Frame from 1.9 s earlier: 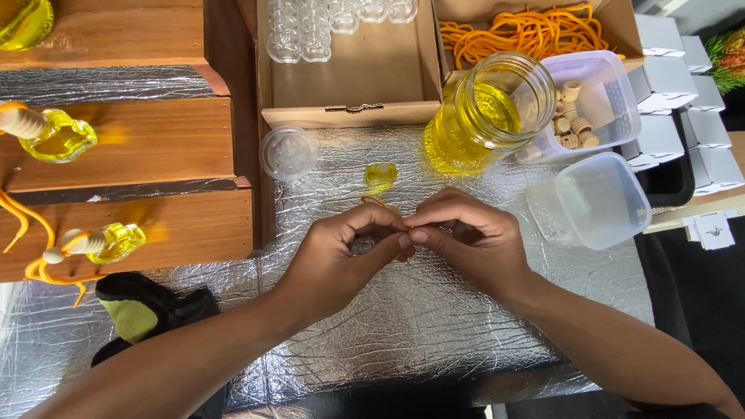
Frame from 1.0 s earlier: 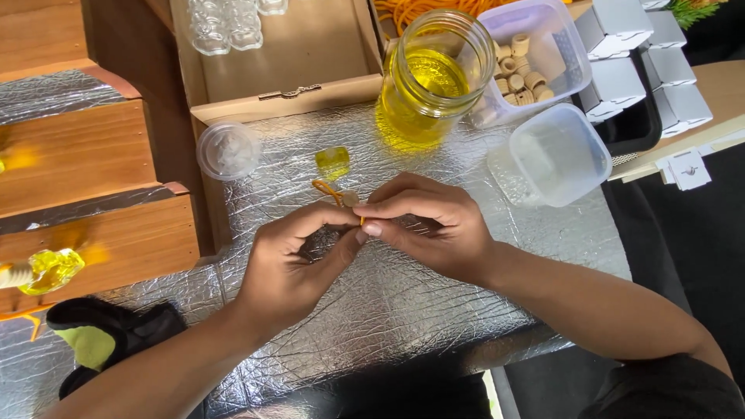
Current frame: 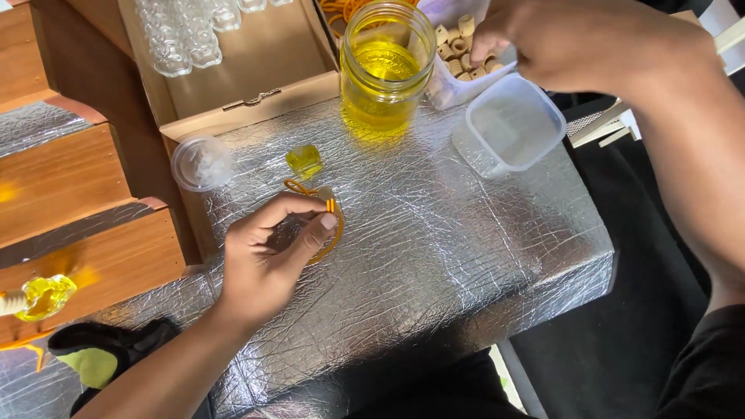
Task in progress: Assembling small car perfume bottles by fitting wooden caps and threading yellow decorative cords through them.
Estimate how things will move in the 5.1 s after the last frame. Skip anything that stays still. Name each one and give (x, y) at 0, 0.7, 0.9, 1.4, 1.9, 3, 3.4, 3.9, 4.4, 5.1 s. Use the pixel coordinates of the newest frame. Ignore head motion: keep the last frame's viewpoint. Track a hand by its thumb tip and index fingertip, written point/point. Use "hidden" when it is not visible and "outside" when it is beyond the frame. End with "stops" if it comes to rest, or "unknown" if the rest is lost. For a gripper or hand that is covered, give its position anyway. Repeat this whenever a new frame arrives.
orange-yellow cord: (334, 214) (335, 210) (333, 211) (327, 208) (309, 210) (322, 201) (323, 204) (310, 223) (296, 232) (335, 197)
left hand: (330, 222)/(332, 213) (337, 227)/(338, 217) (334, 225)/(337, 220) (327, 221)/(329, 219) (304, 208)/(307, 204) (322, 204)/(327, 191) (324, 207)/(329, 193) (329, 212)/(332, 215) (322, 208)/(325, 201) (324, 207)/(325, 198)
right hand: (525, 55)/(478, 62) (489, 68)/(496, 74) (455, 77)/(489, 86) (471, 68)/(457, 69) (354, 215)/(337, 196) (348, 200)/(345, 167) (340, 196)/(338, 178) (340, 207)/(327, 198) (343, 204)/(333, 182) (344, 199)/(330, 184)

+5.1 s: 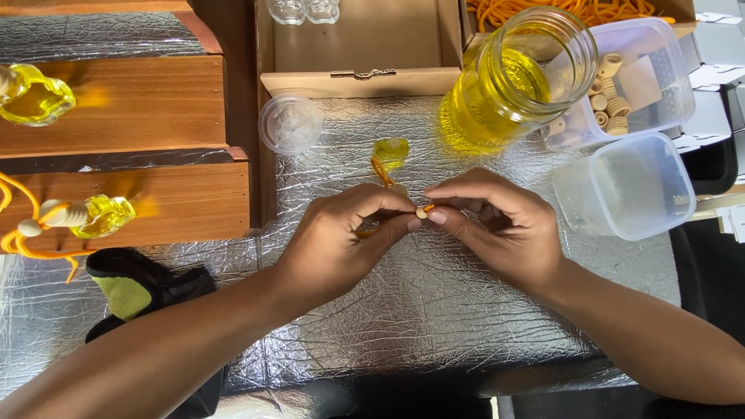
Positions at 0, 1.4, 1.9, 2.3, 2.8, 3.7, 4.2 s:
orange-yellow cord: (428, 208) (433, 213) (427, 215) (426, 214) (448, 214) (446, 214) (437, 196)
small wooden bead: (421, 213) (420, 228) hidden hidden hidden hidden hidden
left hand: (413, 215)/(419, 207) (425, 235)/(425, 230) (424, 235)/(420, 235) (426, 246)/(428, 232) (431, 258)/(404, 264) (433, 251)/(413, 249) (427, 242)/(415, 235)
right hand: (435, 213)/(429, 193) (457, 187)/(449, 184) (443, 215)/(441, 177) (428, 237)/(423, 214) (467, 193)/(464, 184) (468, 193)/(463, 192) (425, 236)/(416, 217)

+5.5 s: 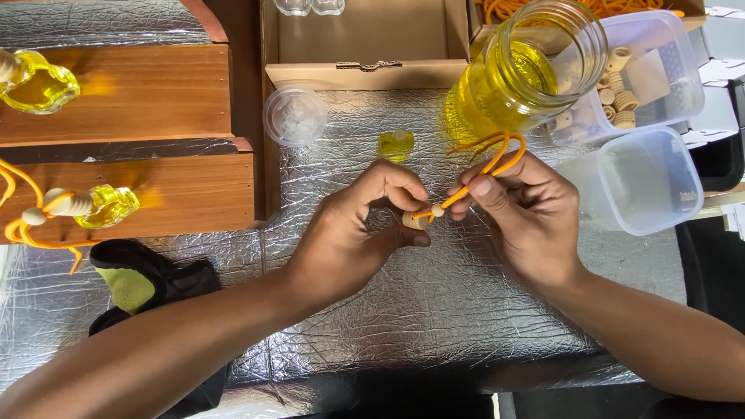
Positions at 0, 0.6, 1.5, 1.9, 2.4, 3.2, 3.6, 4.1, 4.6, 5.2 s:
orange-yellow cord: (480, 175) (463, 181) (438, 172) (433, 175) (440, 175) (445, 170) (471, 187) (439, 173) (441, 172) (430, 185)
ribbed wooden cap: (413, 219) (415, 220) (418, 223) (416, 225) (417, 225) hidden hidden (411, 224) (432, 226) (461, 187)
small wooden bead: (438, 211) (431, 213) (420, 216) (424, 217) (430, 219) hidden hidden (419, 213) hidden hidden
left hand: (426, 234)/(423, 199) (439, 246)/(431, 241) (435, 246)/(420, 206) (438, 253)/(417, 220) (442, 248)/(421, 220) (434, 224)/(422, 229) (438, 248)/(430, 254) (417, 213)/(407, 180) (428, 226)/(417, 184) (389, 159)/(399, 103)
right hand: (473, 184)/(468, 179) (442, 216)/(441, 208) (436, 213)/(429, 205) (428, 218)/(435, 220) (435, 214)/(436, 213) (435, 201)/(433, 211) (479, 180)/(464, 182) (508, 165)/(501, 135) (426, 245)/(423, 219) (477, 170)/(450, 169)

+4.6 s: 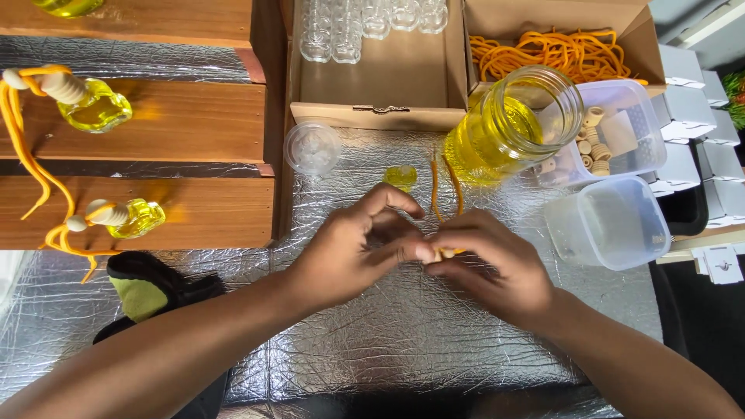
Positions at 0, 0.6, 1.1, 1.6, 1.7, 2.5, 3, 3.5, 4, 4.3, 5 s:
small glass bottle of yellow perfume: (399, 178) (399, 178) (427, 237) (440, 251) (440, 251) (426, 243) (430, 240) (426, 239) (420, 239) (416, 236) (417, 227)
orange-yellow cord: (443, 206) (431, 217) (444, 200) (432, 195) (432, 194) (468, 219) (473, 211) (471, 214) (471, 215) (467, 220) (472, 213)
ribbed wooden cap: (434, 254) (459, 220) (476, 197) (451, 223) (451, 225) (443, 232) (446, 223) (443, 224) (442, 225) (439, 227) (441, 216)
left hand: (431, 253)/(422, 215) (395, 191)/(406, 144) (422, 248)/(443, 219) (442, 263)/(446, 224) (440, 264)/(444, 226) (428, 258)/(425, 214) (420, 237)/(429, 230) (416, 246)/(425, 227) (430, 265)/(429, 225) (425, 251)/(427, 225) (426, 255)/(420, 219)
right hand: (427, 271)/(426, 247) (473, 206)/(449, 204) (494, 189)/(474, 176) (464, 208)/(452, 200) (463, 218)/(454, 205) (454, 235)/(450, 199) (454, 234)/(451, 204) (446, 230)/(443, 203) (444, 233)/(440, 206) (444, 233)/(436, 207) (447, 229)/(445, 203)

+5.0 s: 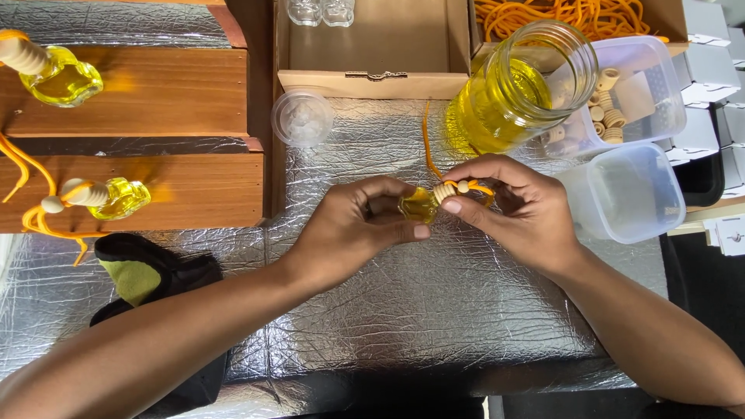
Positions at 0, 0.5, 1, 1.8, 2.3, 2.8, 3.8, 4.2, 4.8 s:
small glass bottle of yellow perfume: (418, 204) (421, 198) (417, 192) (419, 203) (425, 207) (420, 226) (431, 230) (423, 233) (423, 216)
orange-yellow cord: (476, 187) (478, 181) (477, 184) (480, 194) (479, 189) (478, 208) (457, 172) (455, 176) (464, 170)
ribbed wooden cap: (443, 192) (447, 186) (445, 187) (448, 197) (449, 196) (448, 217) (443, 211) (440, 216) (443, 205)
small wooden bead: (462, 186) (464, 180) (463, 184) (467, 194) (467, 189) (466, 211) (450, 198) (448, 206) (455, 200)
left hand: (427, 233)/(421, 196) (422, 212)/(420, 175) (404, 191)/(419, 176) (420, 224)/(425, 185) (426, 221)/(428, 201) (425, 246)/(415, 226) (435, 249)/(427, 239) (436, 256)/(411, 245) (426, 240)/(418, 211)
right hand: (450, 206)/(448, 178) (450, 199)/(450, 171) (449, 197)/(446, 170) (451, 204)/(449, 179) (452, 205)/(443, 178) (447, 225)/(437, 206) (446, 222)/(421, 197) (439, 225)/(420, 216) (436, 225)/(429, 195)

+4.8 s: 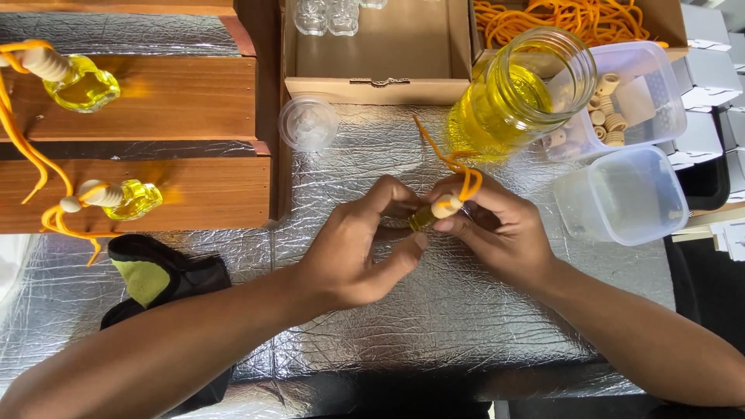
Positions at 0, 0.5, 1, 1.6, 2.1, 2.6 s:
small glass bottle of yellow perfume: (424, 218) (407, 241) (420, 182) (412, 160) stops
orange-yellow cord: (463, 172) (405, 170) (446, 138) (430, 110) stops
ribbed wooden cap: (443, 207) (405, 230) (431, 171) (415, 145) stops
small wooden bead: (455, 203) (402, 222) (435, 164) (417, 136) stops
left hand: (426, 240)/(419, 212) (411, 190)/(416, 193) (392, 190)/(414, 161) (389, 187)/(398, 144) (395, 194)/(400, 138) (393, 197)/(395, 137)
right hand: (437, 227)/(430, 197) (414, 253)/(410, 227) (434, 184)/(433, 162) (446, 170)/(433, 149) (443, 174)/(430, 149) (443, 182)/(436, 144)

